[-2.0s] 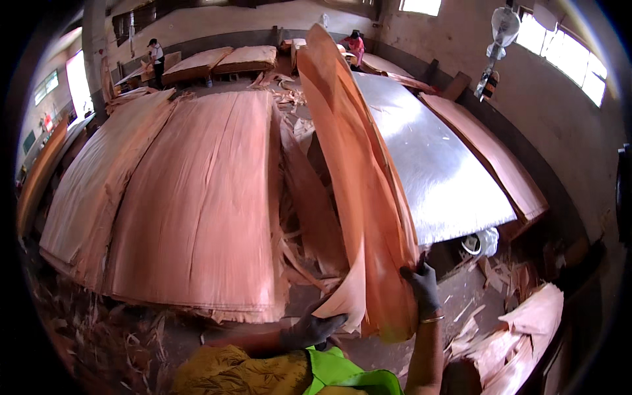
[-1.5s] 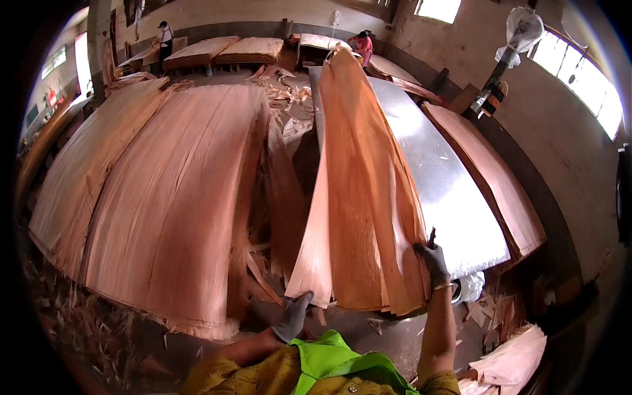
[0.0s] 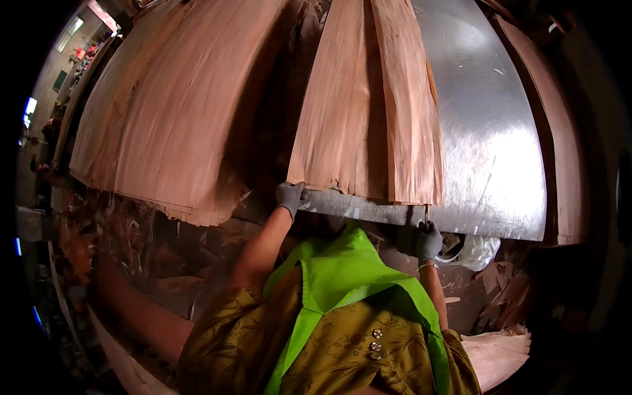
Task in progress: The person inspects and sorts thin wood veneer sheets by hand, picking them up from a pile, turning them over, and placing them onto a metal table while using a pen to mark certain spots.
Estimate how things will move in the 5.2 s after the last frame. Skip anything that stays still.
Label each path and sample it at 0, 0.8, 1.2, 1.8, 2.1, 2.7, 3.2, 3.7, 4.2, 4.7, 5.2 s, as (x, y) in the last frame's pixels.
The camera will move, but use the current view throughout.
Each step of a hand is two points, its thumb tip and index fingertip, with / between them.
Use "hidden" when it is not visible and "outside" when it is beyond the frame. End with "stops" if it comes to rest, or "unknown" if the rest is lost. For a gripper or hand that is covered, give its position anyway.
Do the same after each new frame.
large wood veneer sheet: (363, 104) (363, 79) (374, 70) (389, 74) (393, 73) (407, 77) (406, 77) (439, 83) (444, 84) (433, 94) (451, 96)
long bamboo stick: (427, 212) (421, 216) (423, 213) (443, 238) (442, 229) (455, 226) (443, 229) (444, 228) (478, 126) (404, 86) (463, 117)
black pen-like knife: hidden hidden (432, 215) hidden hidden hidden hidden hidden hidden (478, 176) (520, 185)
left hand: (303, 183)/(300, 191) (342, 187)/(337, 168) (338, 183)/(333, 170) (337, 185)/(331, 171) (341, 184)/(335, 171) (357, 170)/(346, 163) (424, 148)/(415, 139) (505, 173)/(503, 164) (442, 209)/(443, 194) (365, 217)/(362, 204) (415, 274)/(409, 260)
right hand: (422, 224)/(425, 227) (418, 225)/(421, 225) (419, 215)/(422, 221) (434, 260)/(435, 261) (436, 249)/(437, 252) (452, 242)/(446, 249) (434, 249)/(433, 253) (436, 251)/(435, 250) (456, 251)/(455, 249) (478, 185)/(490, 179) (512, 185)/(511, 183)

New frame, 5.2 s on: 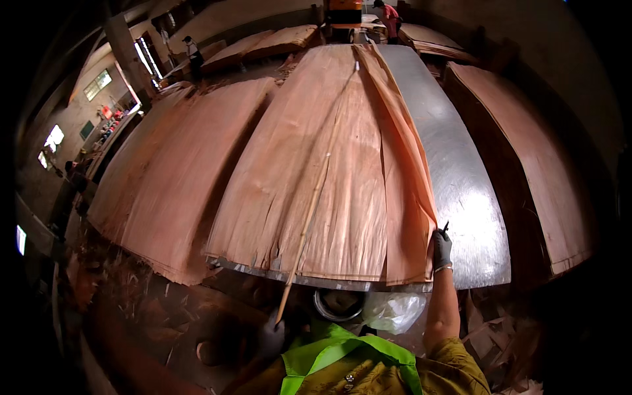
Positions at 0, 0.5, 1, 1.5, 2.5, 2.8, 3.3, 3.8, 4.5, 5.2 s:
large wood veneer sheet: (331, 163) (335, 171) (338, 164) (391, 160) (399, 155) (372, 159) (396, 160) (407, 163) (402, 184) (364, 193)
long bamboo stick: (322, 178) (347, 186) (352, 173) (408, 143) (414, 170) (406, 283) (422, 179) (432, 147) (441, 191) (435, 177)
black pen-like knife: (445, 228) (427, 235) (406, 242) (508, 221) (485, 194) (418, 216) (481, 205) (505, 238) (485, 256) (459, 271)
left hand: (282, 323)/(278, 310) (322, 304)/(319, 293) (331, 302)/(327, 289) (393, 265)/(386, 252) (396, 309)/(388, 296) (409, 293)/(403, 282) (422, 267)/(417, 254) (431, 232)/(424, 221) (456, 242)/(449, 235) (333, 279)/(337, 279)
right hand: (434, 232)/(432, 230) (389, 256)/(400, 253) (408, 251)/(411, 252) (501, 234)/(501, 235) (491, 217)/(480, 193) (424, 225)/(410, 212) (488, 222)/(476, 206) (502, 246)/(500, 244) (482, 260)/(476, 259) (450, 278)/(447, 279)

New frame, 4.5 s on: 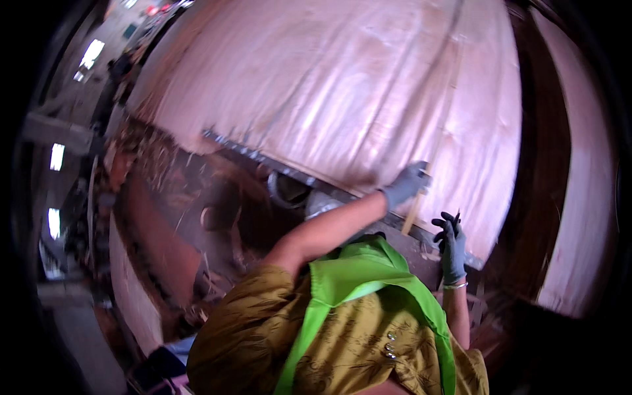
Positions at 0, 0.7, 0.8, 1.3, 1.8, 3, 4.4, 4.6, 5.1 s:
large wood veneer sheet: (380, 84) (345, 85) (337, 81) (333, 78) (365, 89) (387, 44) stops
long bamboo stick: (445, 114) (447, 93) (446, 91) (443, 100) (431, 122) (435, 68) (441, 47) stops
black pen-like knife: (457, 219) (421, 217) (419, 216) (416, 215) (396, 220) (399, 204) hidden hidden hidden
left hand: (428, 180)/(427, 168) (292, 165)/(295, 167) (294, 162)/(296, 167) (287, 152)/(287, 159) (288, 152)/(290, 153) (298, 154)/(298, 140) (282, 216)/(288, 210) (285, 219)/(292, 208) (318, 268)/(330, 266)
right hand: (450, 220)/(446, 215) (407, 218)/(405, 218) (405, 218)/(402, 217) (399, 218)/(400, 214) (382, 219)/(380, 215) (391, 203)/(387, 206) (336, 223)/(335, 225) (336, 229)/(335, 230) (338, 284)/(336, 279)

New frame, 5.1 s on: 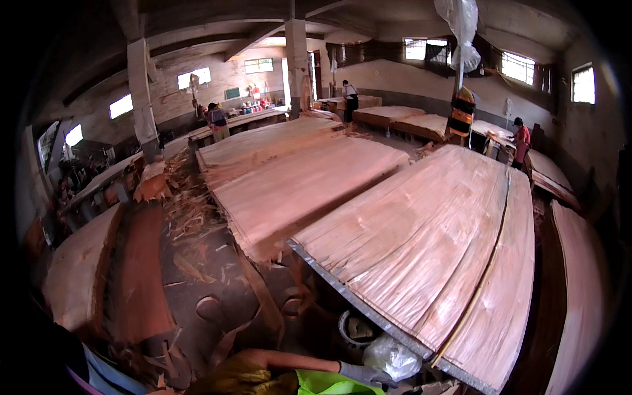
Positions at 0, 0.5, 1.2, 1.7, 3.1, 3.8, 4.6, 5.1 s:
black pen-like knife: hidden outside outside hidden (367, 336) (354, 309) (411, 270) (403, 251)
white tape strip: hidden hidden hidden hidden (328, 321) (343, 303) (398, 268) (394, 272)
left hand: (379, 385)/(389, 385) outside outside (367, 386)/(371, 381) (303, 316)/(300, 316) (345, 302)/(341, 299) (385, 267)/(380, 250) (379, 265)/(379, 251)
right hand: outside/(397, 393) outside outside outside (365, 329)/(362, 330) (348, 313)/(347, 309) (404, 273)/(402, 275) (395, 254)/(394, 258)

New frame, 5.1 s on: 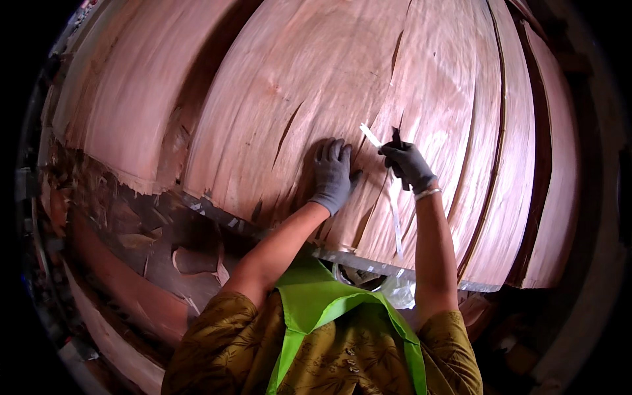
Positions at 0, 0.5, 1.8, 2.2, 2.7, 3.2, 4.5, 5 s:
black pen-like knife: (397, 140) (389, 141) (450, 167) (422, 89) (406, 112) (415, 52) (324, 120) (340, 206)
white tape strip: (393, 193) (394, 199) (436, 165) (412, 111) (404, 141) (416, 84) (319, 133) (319, 207)
left hand: (358, 171)/(349, 146) (361, 167)/(363, 139) (380, 183)/(392, 176) (367, 105)/(373, 97) (388, 98)/(394, 92) (394, 59)/(402, 51) (307, 131)/(306, 116) (293, 138)/(295, 116)
right hand: (385, 150)/(383, 154) (376, 150)/(379, 160) (437, 173)/(434, 172) (407, 95)/(407, 99) (401, 118)/(401, 122) (408, 59)/(410, 64) (318, 134)/(322, 138) (324, 216)/(325, 221)

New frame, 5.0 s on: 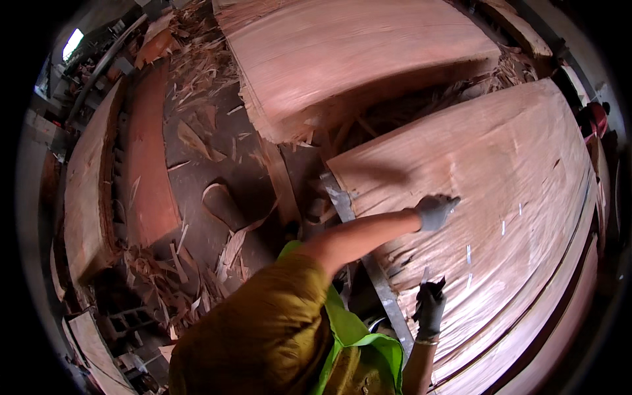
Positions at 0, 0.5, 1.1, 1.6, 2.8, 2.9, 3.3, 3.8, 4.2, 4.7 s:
black pen-like knife: (439, 285) (306, 161) (369, 74) (432, 67) (532, 128) (535, 135) (554, 168) (549, 157) (535, 190) (523, 140)
white tape strip: (426, 276) (289, 148) (363, 69) (429, 61) (531, 124) (535, 131) (555, 165) (549, 154) hidden hidden
left hand: (442, 218)/(452, 206) (289, 153)/(298, 156) (362, 69)/(372, 70) (429, 60)/(438, 64) (526, 105)/(530, 111) (530, 115)/(535, 121) (549, 153)/(551, 158) (551, 159)/(552, 166) (544, 172)/(547, 180) (540, 175)/(540, 181)
right hand: (424, 284)/(421, 287) (294, 167)/(295, 165) (362, 81)/(374, 76) (425, 65)/(426, 65) (529, 122)/(528, 123) (534, 130)/(533, 130) (553, 162)/(551, 163) (549, 154)/(548, 152) (538, 186)/(532, 185) (524, 138)/(521, 139)

